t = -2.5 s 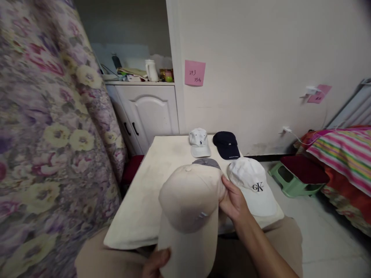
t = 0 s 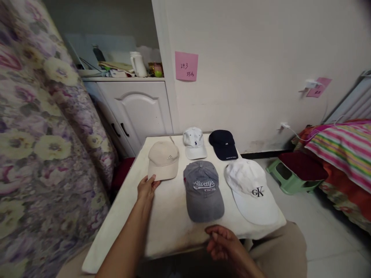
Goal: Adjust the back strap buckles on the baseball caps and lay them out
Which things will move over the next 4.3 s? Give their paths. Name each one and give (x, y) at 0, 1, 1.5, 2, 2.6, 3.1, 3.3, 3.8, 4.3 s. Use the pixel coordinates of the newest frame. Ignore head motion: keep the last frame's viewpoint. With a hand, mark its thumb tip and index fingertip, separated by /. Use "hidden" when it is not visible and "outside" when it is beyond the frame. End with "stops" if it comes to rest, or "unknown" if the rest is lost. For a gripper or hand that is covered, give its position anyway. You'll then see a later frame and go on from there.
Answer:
gray 'Always' baseball cap: (203, 190) (203, 190) (203, 192) (199, 214) (209, 228) (220, 252) (223, 265) outside outside
left hand: (150, 173)/(152, 172) (180, 204)/(176, 199) (183, 201)/(182, 198) (176, 189)/(179, 188) (173, 220)/(182, 212) (185, 240)/(191, 235) (189, 251)/(195, 246) outside (209, 272)/outside
right hand: (212, 232)/(208, 233) (219, 216)/(219, 219) (216, 217)/(218, 224) (221, 255)/(217, 252) (251, 210)/(236, 209) (252, 223)/(248, 226) (255, 234)/(249, 235) (252, 277)/(231, 253) (214, 277)/(214, 255)

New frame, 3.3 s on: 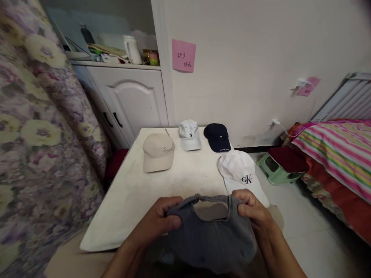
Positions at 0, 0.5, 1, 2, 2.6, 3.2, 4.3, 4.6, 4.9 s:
gray 'Always' baseball cap: (212, 235) (210, 265) (211, 267) (210, 270) (210, 267) (208, 262) (207, 263) stops
left hand: (182, 222)/(188, 220) (197, 245)/(201, 245) (199, 239)/(200, 246) (203, 237)/(203, 240) (205, 233)/(203, 236) (203, 229)/(202, 238) (202, 230)/(202, 239) (204, 234)/(200, 240) (203, 238)/(200, 239)
right hand: (239, 208)/(235, 211) (235, 242)/(219, 226) (203, 243)/(204, 227) (208, 241)/(204, 233) (211, 239)/(206, 233) (206, 234)/(206, 227) (206, 248)/(208, 237) (206, 247)/(208, 240) (206, 247)/(209, 241)

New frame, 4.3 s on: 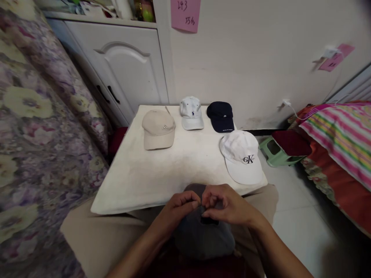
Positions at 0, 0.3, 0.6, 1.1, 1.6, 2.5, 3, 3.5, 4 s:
gray 'Always' baseball cap: (204, 230) (203, 231) (202, 231) (202, 228) (202, 228) (202, 228) (203, 227) (197, 219) (202, 205)
left hand: (200, 202)/(199, 210) (202, 206)/(198, 210) (201, 209)/(198, 209) (200, 204)/(196, 204) (201, 203)/(198, 205) (203, 202)/(197, 204) (196, 199)/(196, 200) (183, 184)/(183, 185) (163, 178)/(173, 172)
right hand: (203, 217)/(205, 209) (203, 216)/(205, 210) (203, 216)/(207, 211) (201, 210)/(202, 206) (202, 208)/(205, 202) (203, 205)/(204, 200) (202, 202)/(205, 202) (217, 213)/(209, 206) (228, 178)/(223, 178)

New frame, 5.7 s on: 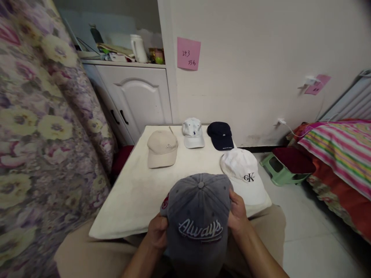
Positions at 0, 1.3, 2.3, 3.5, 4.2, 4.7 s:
gray 'Always' baseball cap: (198, 220) (170, 155) (160, 147) stops
left hand: (169, 224)/(180, 217) (153, 163)/(160, 147) (151, 157)/(149, 152) (166, 161)/(153, 153) (178, 186)/(173, 177) (197, 194)/(196, 187)
right hand: (226, 188)/(217, 187) (208, 196)/(205, 196) (204, 200)/(201, 202) (205, 199)/(202, 200) (249, 207)/(244, 204) (253, 192)/(251, 199)

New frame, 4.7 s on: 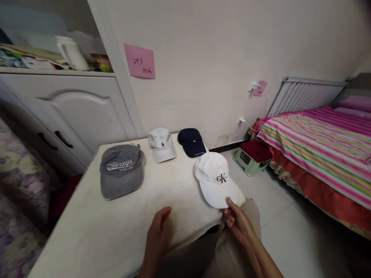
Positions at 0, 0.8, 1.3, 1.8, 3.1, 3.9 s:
white CK baseball cap: (217, 178) (175, 208) (176, 237) outside outside outside
left hand: (171, 220)/(170, 211) (134, 206)/(147, 199) (126, 232)/(139, 220) (135, 265)/outside outside outside
right hand: (227, 199)/(227, 206) (195, 244)/(196, 249) unknown

